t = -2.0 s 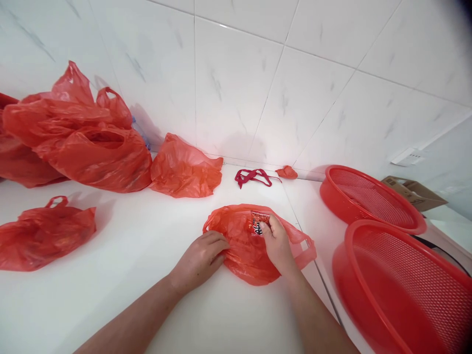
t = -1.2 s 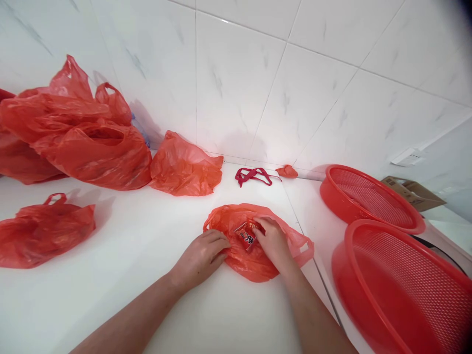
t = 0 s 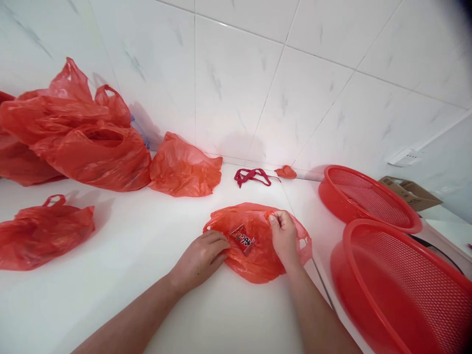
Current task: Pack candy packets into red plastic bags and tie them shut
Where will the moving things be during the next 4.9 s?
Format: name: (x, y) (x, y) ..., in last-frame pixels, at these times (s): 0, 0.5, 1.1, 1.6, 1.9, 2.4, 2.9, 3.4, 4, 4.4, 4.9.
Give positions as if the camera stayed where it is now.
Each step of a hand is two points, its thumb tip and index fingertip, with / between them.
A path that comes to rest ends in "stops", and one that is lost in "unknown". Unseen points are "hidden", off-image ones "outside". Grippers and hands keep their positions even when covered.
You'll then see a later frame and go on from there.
red plastic bag with candy: (254, 248) (253, 250) (254, 250) (251, 251) (248, 247) stops
small red candy packet with gold lettering: (271, 215) (257, 227) stops
right hand: (272, 216)/(272, 221) (264, 219)/(261, 216) (263, 221)/(256, 221) (257, 227)/(250, 223) stops

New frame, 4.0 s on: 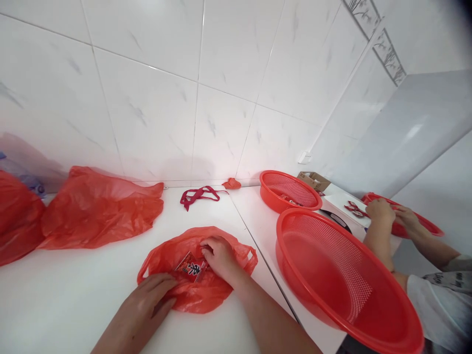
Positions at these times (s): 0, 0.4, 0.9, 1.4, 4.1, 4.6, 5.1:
red plastic bag with candy: (195, 276) (196, 276) (196, 275) (196, 276) (204, 272) stops
red plastic basket with candy packets: (290, 192) (290, 192) (290, 192) (290, 192) hidden hidden (266, 197)
left hand: (174, 297)/(181, 286) (173, 297)/(180, 285) (174, 296)/(180, 283) (174, 296)/(181, 284) (172, 297)/(181, 285) (170, 297)/(179, 285) (164, 294)/(178, 285)

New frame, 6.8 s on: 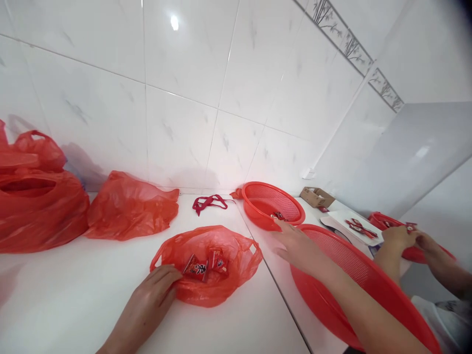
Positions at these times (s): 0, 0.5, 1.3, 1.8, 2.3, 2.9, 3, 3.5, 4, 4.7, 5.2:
red plastic bag with candy: (208, 265) (210, 266) (212, 267) (213, 264) (204, 268) (187, 292) (187, 292) (197, 273) (194, 254) (193, 261) (196, 269)
red plastic basket with candy packets: (272, 206) (281, 205) (287, 208) stops
left hand: (174, 286)/(182, 279) (174, 285)/(184, 280) (154, 274)/(143, 253) (167, 249)/(159, 240) (171, 192)/(157, 162) (81, 306)/(59, 269) (108, 313)/(95, 275) (175, 259)/(181, 248) (169, 237)/(174, 235) (177, 240)/(183, 239) (180, 244)/(177, 253)
right hand: (280, 246)/(269, 234) (278, 219)/(281, 224) (306, 288)/(301, 265) (251, 258)/(251, 249) (279, 249)/(273, 248) (253, 318)/(251, 263) (248, 324)/(248, 265) (222, 246)/(218, 242) (218, 231)/(213, 233) unknown

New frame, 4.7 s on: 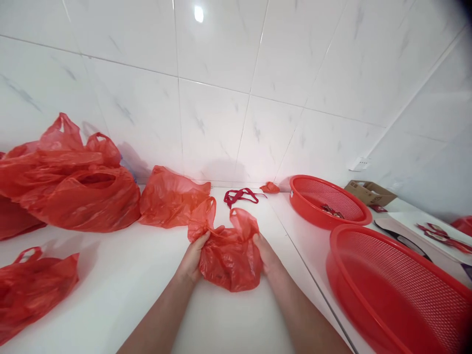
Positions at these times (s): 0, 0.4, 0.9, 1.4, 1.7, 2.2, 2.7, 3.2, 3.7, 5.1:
red plastic bag with candy: (229, 254) (233, 262) (232, 266) (240, 268) (243, 271) (239, 276) (247, 271) (252, 259) (254, 252) outside
left hand: (214, 232)/(219, 231) (217, 236)/(215, 245) (220, 237)/(222, 237) (240, 254)/(229, 228) (232, 249)/(236, 244) (225, 240)/(221, 251) (233, 254)/(235, 258) (234, 255)/(235, 259) (237, 258)/(236, 255) (39, 291)/outside

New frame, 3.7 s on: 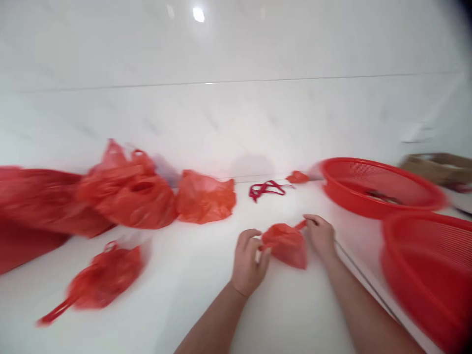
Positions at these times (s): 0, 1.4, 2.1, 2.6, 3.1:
red plastic bag with candy: (285, 244) (74, 273) (77, 264) stops
empty red plastic bag: (205, 198) (205, 198) (211, 197) (234, 223) (236, 249)
left hand: (267, 249)/(265, 247) (120, 271)/(96, 268) (222, 219)/(215, 210) (214, 236)/(206, 235) (214, 234)/(203, 233)
right hand: (308, 221)/(303, 216) (271, 237)/(268, 235) (256, 240)/(250, 227) (264, 221)/(258, 218) (230, 283)/(226, 269)

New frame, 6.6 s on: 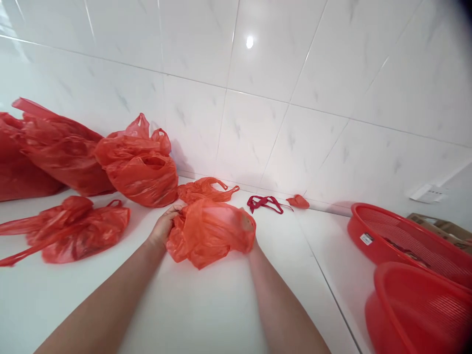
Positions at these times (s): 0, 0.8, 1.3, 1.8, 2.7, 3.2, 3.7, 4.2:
empty red plastic bag: (210, 232) (222, 266) (237, 255) (238, 263) (242, 263) (243, 279) (258, 266) (257, 262)
left hand: (184, 218)/(181, 212) (235, 318)/(253, 290) (212, 284)/(211, 263) (214, 295)/(225, 279) (207, 321)/(216, 309) (228, 269)/(224, 270) (233, 244)/(227, 247) (231, 249)/(230, 250)

